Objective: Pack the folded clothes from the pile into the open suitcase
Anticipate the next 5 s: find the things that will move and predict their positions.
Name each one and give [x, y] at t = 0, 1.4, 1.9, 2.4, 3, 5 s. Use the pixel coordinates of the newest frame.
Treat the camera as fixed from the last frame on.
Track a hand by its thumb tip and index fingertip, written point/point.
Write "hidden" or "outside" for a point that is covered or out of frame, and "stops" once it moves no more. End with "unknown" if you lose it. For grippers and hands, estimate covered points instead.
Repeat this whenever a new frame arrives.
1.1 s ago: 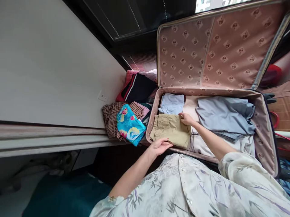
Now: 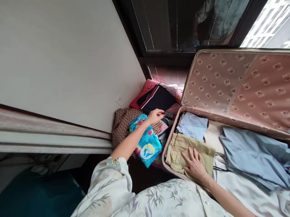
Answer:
navy garment with red and white striped band: [158, 99] [159, 100] [158, 95] [186, 141] [199, 129] [199, 129]
left hand: [165, 117]/[163, 114] [153, 106]/[152, 101] [149, 100]/[149, 99] [178, 128]/[179, 125] [192, 140]/[192, 127] [148, 103]/[148, 102]
right hand: [185, 165]/[182, 152] [187, 168]/[184, 155] [183, 141]/[193, 126] [205, 143]/[204, 140] [200, 142]/[204, 132] [184, 139]/[185, 131]

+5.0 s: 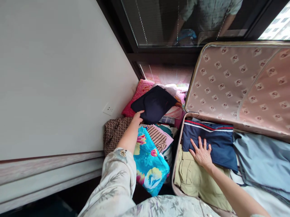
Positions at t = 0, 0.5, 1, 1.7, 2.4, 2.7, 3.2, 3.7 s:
plain navy garment: [154, 104] [152, 110] [232, 177] outside outside stops
left hand: [146, 110]/[145, 108] [155, 115]/[153, 107] [236, 202]/[244, 201] [239, 181]/[240, 168] [252, 189]/[261, 171] [238, 192]/[249, 166] [253, 211]/[265, 183] [247, 204]/[262, 180]

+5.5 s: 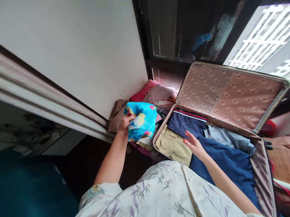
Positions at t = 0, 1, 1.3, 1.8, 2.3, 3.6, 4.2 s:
pink-brown striped garment: [152, 114] [152, 114] [152, 114] [152, 114] [141, 120] [189, 145] [216, 145]

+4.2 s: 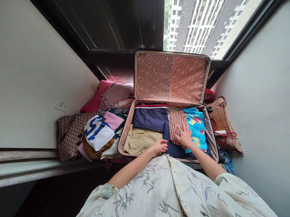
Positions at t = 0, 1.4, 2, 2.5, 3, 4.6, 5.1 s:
white jersey with blue number 15: [98, 132] [96, 130] [100, 147] [133, 135] [156, 129] [146, 127] [146, 127]
mustard yellow garment: [96, 151] [96, 151] [96, 151] [96, 151] [96, 151] [97, 137] [94, 138]
left hand: [169, 145]/[167, 142] [95, 131]/[93, 129] [95, 150]/[106, 142] [130, 144]/[140, 131] [143, 147]/[145, 138] [92, 138]/[93, 137] [85, 137]/[94, 136]
right hand: [175, 134]/[177, 125] [150, 139]/[152, 133] [123, 127]/[116, 135] [146, 123]/[150, 116] [154, 136]/[156, 126] [110, 140]/[113, 129] [93, 141]/[100, 136]

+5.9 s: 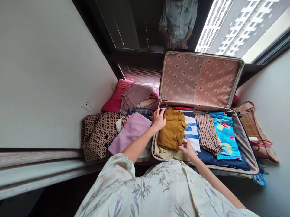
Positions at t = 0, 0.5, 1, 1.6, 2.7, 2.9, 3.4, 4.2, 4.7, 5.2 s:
lilac pink garment: [130, 133] [130, 133] [130, 133] [130, 133] [128, 134] [129, 133] [129, 132] [139, 130] [198, 131] [218, 119]
left hand: [166, 119]/[165, 110] [168, 122]/[166, 114] [173, 123]/[172, 114] [176, 127]/[174, 119] [122, 157]/[124, 144] [120, 156]/[124, 143] [123, 148]/[123, 139] [120, 130]/[125, 126] [174, 131]/[175, 132] [204, 118]/[202, 111]
right hand: [178, 145]/[183, 137] [180, 146]/[181, 137] [171, 147]/[170, 135] [169, 146]/[168, 136] [145, 128]/[139, 126] [144, 127]/[138, 125] [143, 126]/[140, 125] [159, 120]/[160, 121] [213, 117]/[210, 119] [226, 115]/[230, 110]

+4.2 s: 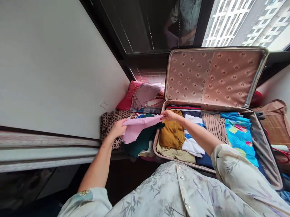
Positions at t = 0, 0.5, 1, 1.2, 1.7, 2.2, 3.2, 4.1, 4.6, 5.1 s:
lilac pink garment: [140, 127] [195, 131] [228, 120] [229, 123] stops
dark green garment: [141, 142] [141, 142] [141, 142] [141, 142] [141, 142] [141, 142] [126, 133] [88, 131] [162, 177] hidden
left hand: [125, 126]/[130, 123] [172, 130]/[174, 131] [212, 119]/[211, 111] [214, 132]/[215, 124] [212, 140]/[214, 135] [141, 152]/[141, 143] [115, 141]/[116, 136] [67, 107]/[76, 113] unknown
right hand: [160, 119]/[162, 119] [217, 118]/[215, 119] [241, 116]/[247, 110] [224, 127]/[230, 118] [226, 127]/[228, 122] [179, 123]/[174, 120] [134, 111]/[133, 112] [149, 85]/[153, 83] [235, 43]/[204, 47] unknown

